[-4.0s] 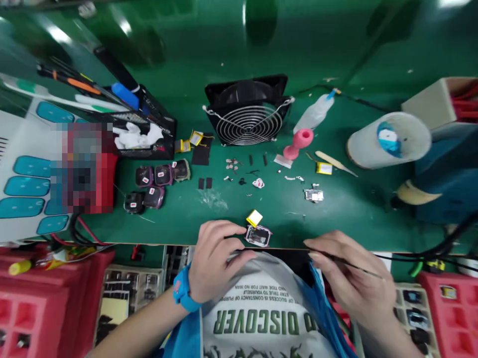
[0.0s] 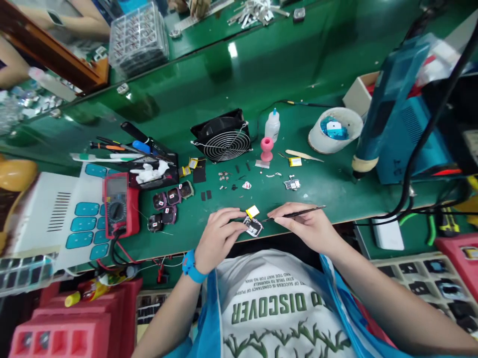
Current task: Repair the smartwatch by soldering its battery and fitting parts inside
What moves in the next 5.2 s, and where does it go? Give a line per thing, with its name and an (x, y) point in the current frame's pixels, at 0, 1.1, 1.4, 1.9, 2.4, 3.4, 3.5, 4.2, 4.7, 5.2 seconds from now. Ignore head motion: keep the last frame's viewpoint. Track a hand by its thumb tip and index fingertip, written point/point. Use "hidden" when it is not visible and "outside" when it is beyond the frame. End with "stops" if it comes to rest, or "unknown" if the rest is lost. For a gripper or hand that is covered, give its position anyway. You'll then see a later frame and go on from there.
black tweezers: (297, 213) (299, 201) stops
left hand: (244, 230)/(249, 230) (251, 236)/(258, 231) (248, 236)/(245, 241) (249, 237)/(241, 245) (248, 237)/(242, 245) (252, 237)/(253, 237) (252, 237)/(253, 235) (246, 234)/(250, 229) (248, 234)/(253, 230) (248, 238)/(252, 231)
right hand: (275, 217)/(272, 220) (259, 225)/(260, 231) (256, 235)/(249, 239) (254, 235)/(247, 231) (255, 230)/(253, 227) (258, 227)/(254, 230) (258, 227)/(253, 230) (262, 239)/(251, 233) (262, 237)/(252, 234) (284, 217)/(280, 218)

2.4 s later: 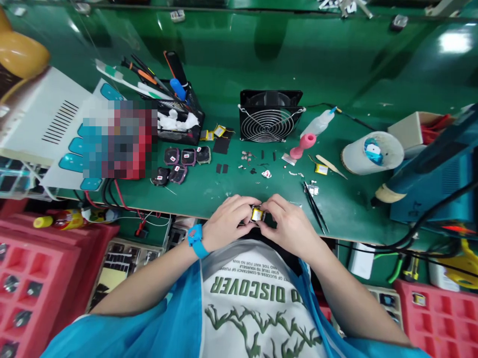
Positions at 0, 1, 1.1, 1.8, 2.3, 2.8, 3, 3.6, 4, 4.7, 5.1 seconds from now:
black tweezers: (314, 207) (314, 207) (314, 207) (314, 207) (314, 207) (314, 207) (316, 204) (310, 199) (310, 216) (302, 214) (302, 215)
left hand: (252, 221)/(245, 227) (257, 222)/(256, 223) (257, 222)/(257, 221) (252, 218)/(257, 215) (254, 218)/(259, 216) (253, 222)/(259, 216) (257, 222)/(265, 215) stops
right hand: (261, 217)/(260, 213) (266, 215)/(261, 216) (266, 215)/(260, 216) (265, 227)/(257, 218) (267, 225)/(257, 220) (296, 214)/(293, 214) (312, 206)/(316, 204) (303, 206)/(305, 209) (282, 213)/(278, 214) (273, 211)/(268, 213) (274, 211)/(269, 213)

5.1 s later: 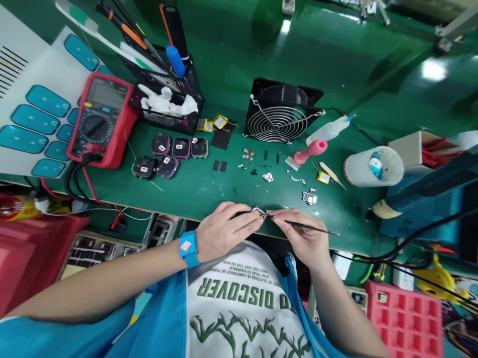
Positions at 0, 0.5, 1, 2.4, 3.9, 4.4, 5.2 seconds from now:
purple smartwatch with yellow battery: (258, 213) (257, 216) (255, 219) (271, 264) (217, 202) (220, 194) (213, 202)
black tweezers: (302, 225) (304, 224) (325, 224) (298, 219) stops
left hand: (249, 229)/(264, 220) (252, 229)/(260, 226) (254, 232)/(239, 231) (275, 277)/(270, 249) (228, 211)/(225, 204) (231, 206)/(228, 197) (225, 214)/(222, 207)
right hand: (276, 220)/(271, 221) (276, 218)/(270, 220) (303, 221)/(292, 227) (276, 287)/(284, 269) (267, 229)/(261, 229) (267, 241)/(269, 234) (267, 243)/(262, 239)

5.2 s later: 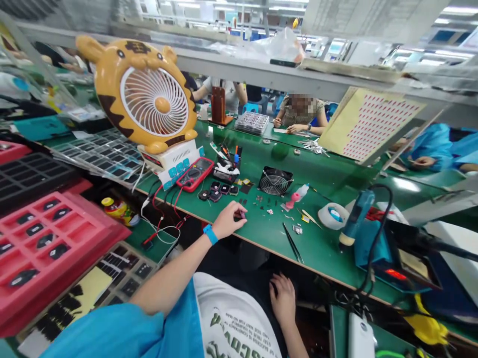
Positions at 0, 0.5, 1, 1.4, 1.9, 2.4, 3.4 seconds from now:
purple smartwatch with yellow battery: (240, 214) (241, 220) (241, 220) (241, 220) (253, 224) (264, 243) (264, 249)
left hand: (246, 220)/(246, 214) (243, 221)/(246, 215) (244, 222)/(248, 215) (244, 222)/(248, 216) (257, 224)/(254, 214) (266, 232)/(267, 229) (263, 238)/(266, 235)
right hand: (272, 283)/(267, 282) (245, 269)/(242, 275) (261, 222)/(258, 229) (260, 221)/(257, 229) (264, 230)/(263, 224) (270, 240)/(275, 226) (269, 248)/(272, 233)

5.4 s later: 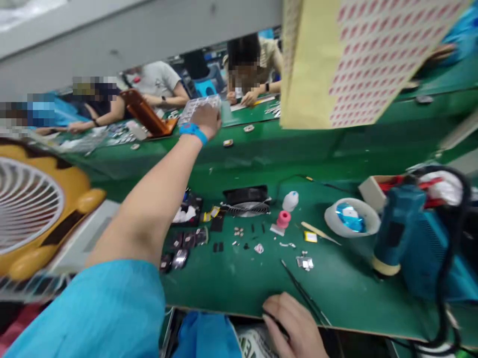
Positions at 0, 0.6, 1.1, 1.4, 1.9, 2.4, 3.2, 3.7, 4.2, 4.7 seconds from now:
dark smartwatch body with sticker: (202, 236) (205, 237) (243, 290) (244, 289) (201, 256) stops
small silver circuit board: (305, 263) (305, 263) (305, 263) (305, 263) (306, 260) (279, 273) (249, 302) (253, 302) (256, 304) (257, 305)
soldering iron with dark blue handle: hidden hidden outside outside outside outside hidden hidden outside (286, 348)
left hand: (226, 115)/(220, 116) (200, 247)/(207, 233) (233, 297)/(251, 288) (242, 298)/(244, 276) (202, 261)/(203, 249) (223, 286)/(223, 269) (248, 299)/(252, 287) (247, 297)/(253, 303) (250, 298)/(254, 301) (252, 300)/(255, 302)
right hand: (266, 318)/(259, 313) (254, 323)/(252, 330) (299, 292)/(303, 295) (293, 288)/(300, 298) (310, 268)/(310, 262) (283, 276)/(279, 281) unknown

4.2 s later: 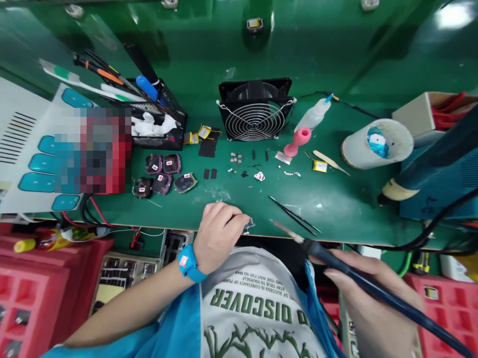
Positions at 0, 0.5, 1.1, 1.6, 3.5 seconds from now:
soldering iron with dark blue handle: (344, 268) (325, 258) (317, 254) (317, 255) (316, 243)
left hand: (244, 219)/(248, 221) (245, 220)/(248, 222) (246, 222)/(248, 226) (245, 221)/(247, 227) (253, 228)/(254, 216)
right hand: (318, 267)/(329, 255) (299, 258)/(309, 258) (297, 255)/(305, 253) (296, 256)/(306, 256) (273, 248)/(270, 243)

